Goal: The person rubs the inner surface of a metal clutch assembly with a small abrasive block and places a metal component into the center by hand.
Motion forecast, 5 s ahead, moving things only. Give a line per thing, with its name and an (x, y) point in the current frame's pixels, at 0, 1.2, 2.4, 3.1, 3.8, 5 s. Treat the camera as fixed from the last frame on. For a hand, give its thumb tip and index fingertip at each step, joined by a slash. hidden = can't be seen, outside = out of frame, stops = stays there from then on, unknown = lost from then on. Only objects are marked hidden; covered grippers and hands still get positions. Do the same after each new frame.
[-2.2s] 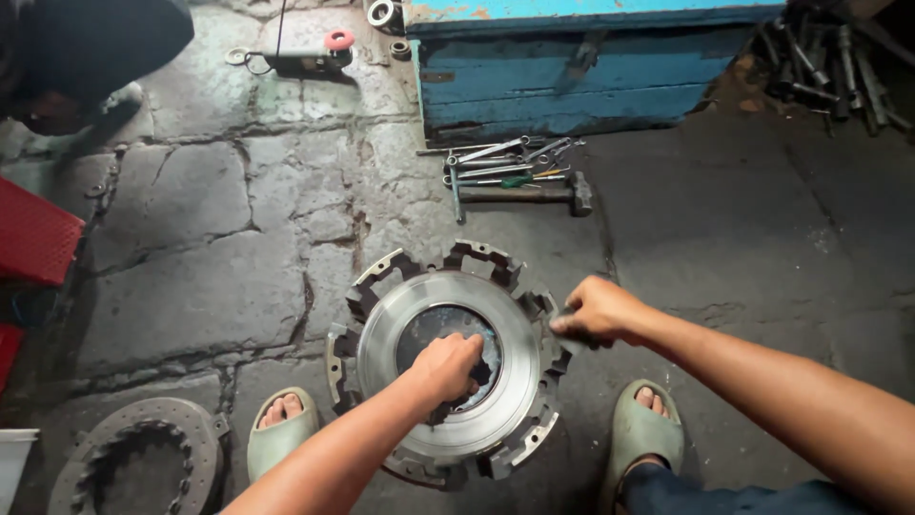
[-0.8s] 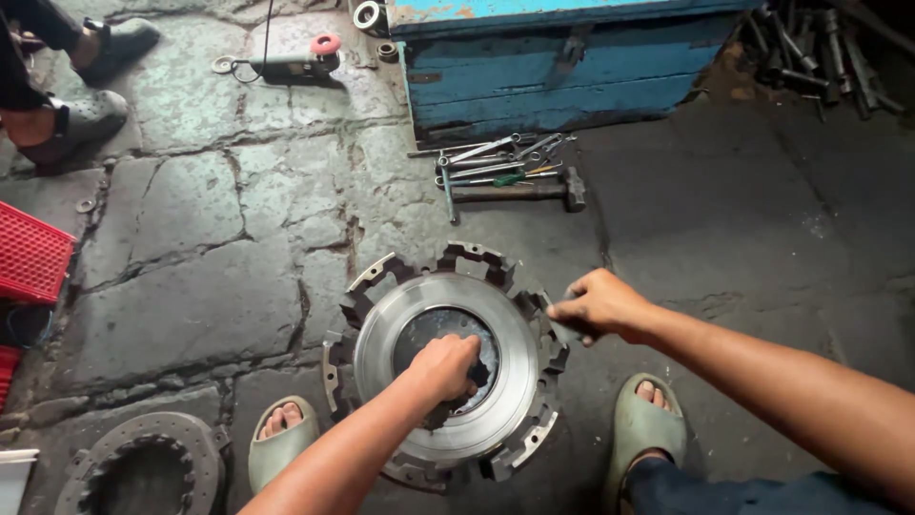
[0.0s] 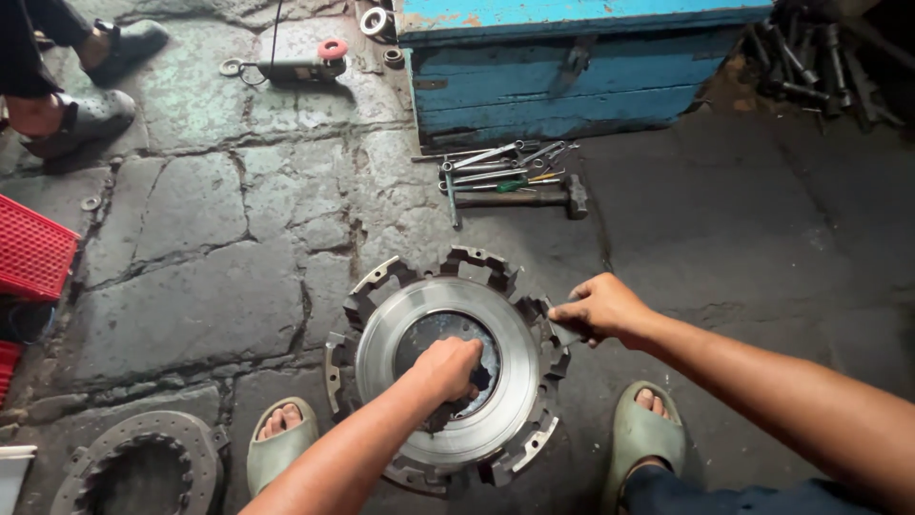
small gray abrasive block: (568, 329) (572, 338) (567, 311) (567, 310) (573, 316) (561, 302)
right hand: (550, 316)/(569, 326) (553, 320)/(571, 329) (546, 307)/(560, 314) (549, 300)/(565, 305) (549, 305)/(563, 304) (548, 297)/(559, 297)

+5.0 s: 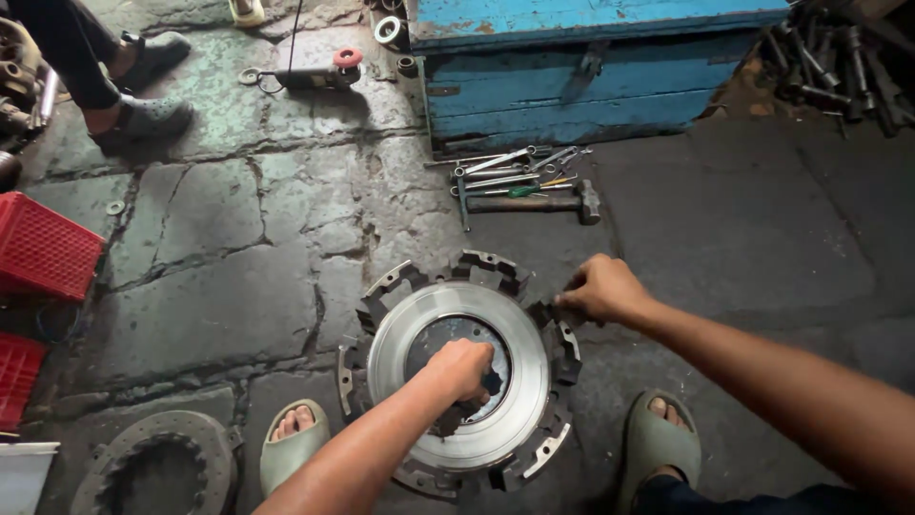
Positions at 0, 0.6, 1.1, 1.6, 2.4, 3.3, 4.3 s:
small gray abrasive block: (573, 309) (594, 347) (575, 329) (558, 315) hidden hidden hidden
right hand: (560, 303)/(571, 303) (567, 334)/(587, 335) (557, 323)/(583, 299) (556, 323)/(564, 310) (556, 372)/(577, 317) (550, 378)/(568, 321) (554, 385)/(572, 336)

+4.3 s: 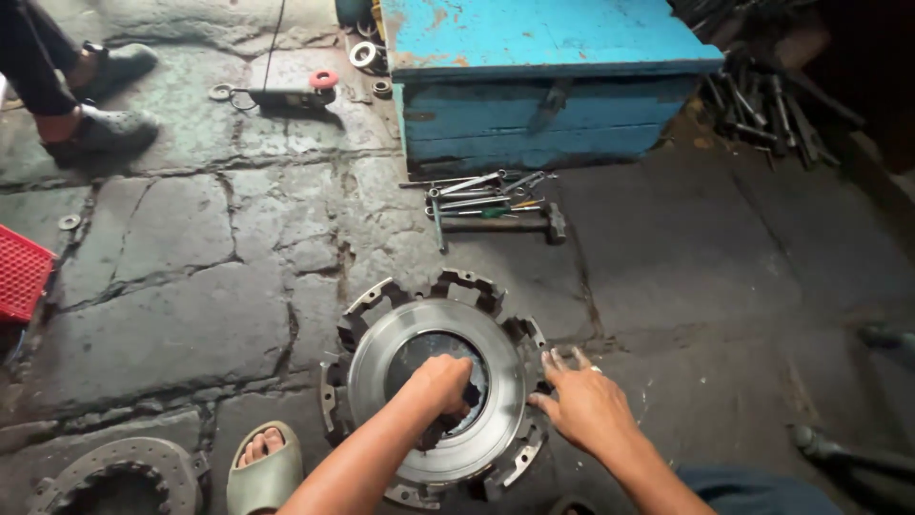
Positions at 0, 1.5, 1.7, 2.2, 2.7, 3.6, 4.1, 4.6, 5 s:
right hand: (531, 396)/(545, 349) (519, 367)/(533, 324) (524, 385)/(542, 338) (527, 365)/(539, 322) (526, 381)/(548, 340) (524, 363)/(538, 325) (521, 394)/(546, 347) (520, 372)/(540, 327) (527, 389)/(549, 354)

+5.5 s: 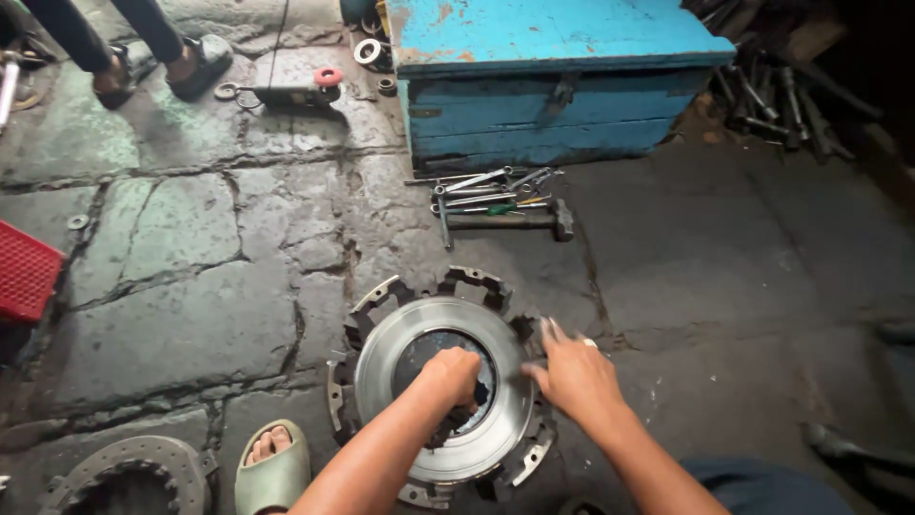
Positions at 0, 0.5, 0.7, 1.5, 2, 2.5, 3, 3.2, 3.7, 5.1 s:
right hand: (521, 362)/(546, 319) (533, 372)/(561, 357) (524, 353)/(541, 313) (537, 363)/(555, 347) (537, 355)/(545, 327) (535, 375)/(549, 327) (528, 395)/(556, 336) (525, 376)/(547, 315) (529, 394)/(556, 336) (532, 370)/(549, 324)

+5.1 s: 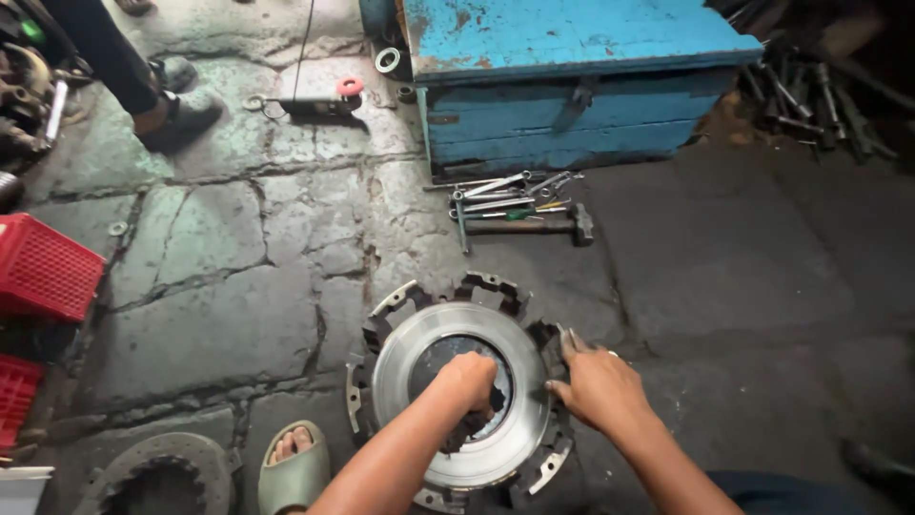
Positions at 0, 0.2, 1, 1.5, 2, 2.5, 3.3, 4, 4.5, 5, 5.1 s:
round metal clutch assembly: (460, 392) (456, 383) (448, 334) (461, 395) (462, 393) stops
small gray abrasive block: hidden hidden hidden (568, 366) (581, 353) (573, 358) (567, 366) (585, 370) (578, 355) (579, 344) (577, 340)
left hand: (487, 419)/(479, 389) (474, 390)/(467, 365) (459, 379)/(458, 360) (486, 417)/(483, 393) (489, 425)/(485, 394) (490, 428)/(483, 395) (494, 424)/(490, 390) (496, 423)/(489, 389) (495, 424)/(489, 390) (495, 422)/(490, 384) (495, 421)/(489, 383)
right hand: (550, 381)/(567, 335) (544, 359)/(564, 348) (544, 325)/(558, 305) (559, 358)/(569, 351) (570, 351)/(579, 341) (563, 357)/(574, 345) (570, 350)/(583, 348) (574, 351)/(584, 354) (569, 348)/(577, 356) (571, 343)/(580, 352) (570, 339)/(584, 345)

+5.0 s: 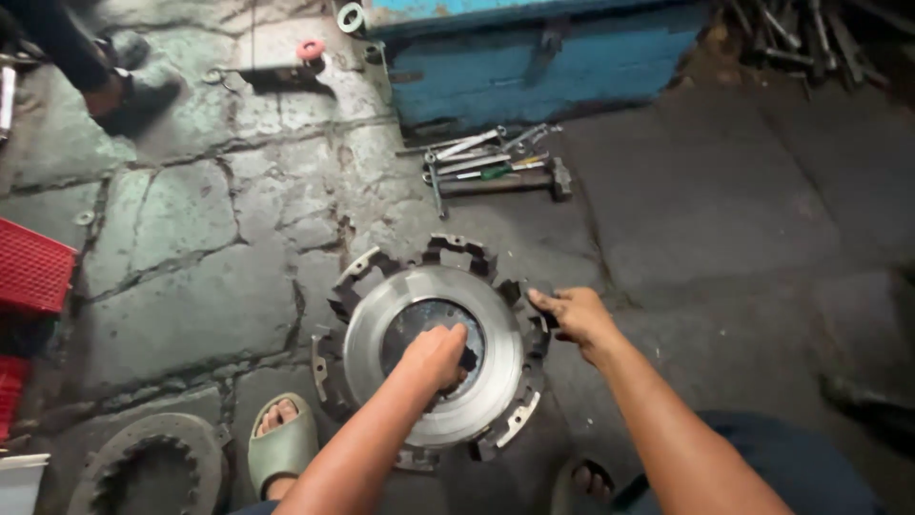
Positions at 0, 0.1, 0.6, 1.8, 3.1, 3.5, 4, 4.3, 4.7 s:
small gray abrasive block: (542, 296) (539, 292) (557, 311) hidden hidden hidden hidden hidden hidden
left hand: (461, 377)/(455, 341) (460, 376)/(454, 340) (459, 377)/(453, 347) (455, 372)/(449, 341) (461, 345)/(464, 340) (461, 349)/(463, 342) (456, 357)/(459, 343) stops
right hand: (531, 296)/(545, 303) (530, 292)/(548, 297) (547, 301)/(547, 298) (526, 332)/(525, 319) (538, 342)/(516, 313) (545, 335)/(518, 304) (543, 327)/(516, 303) (540, 319)/(514, 298) (547, 327)/(520, 306)

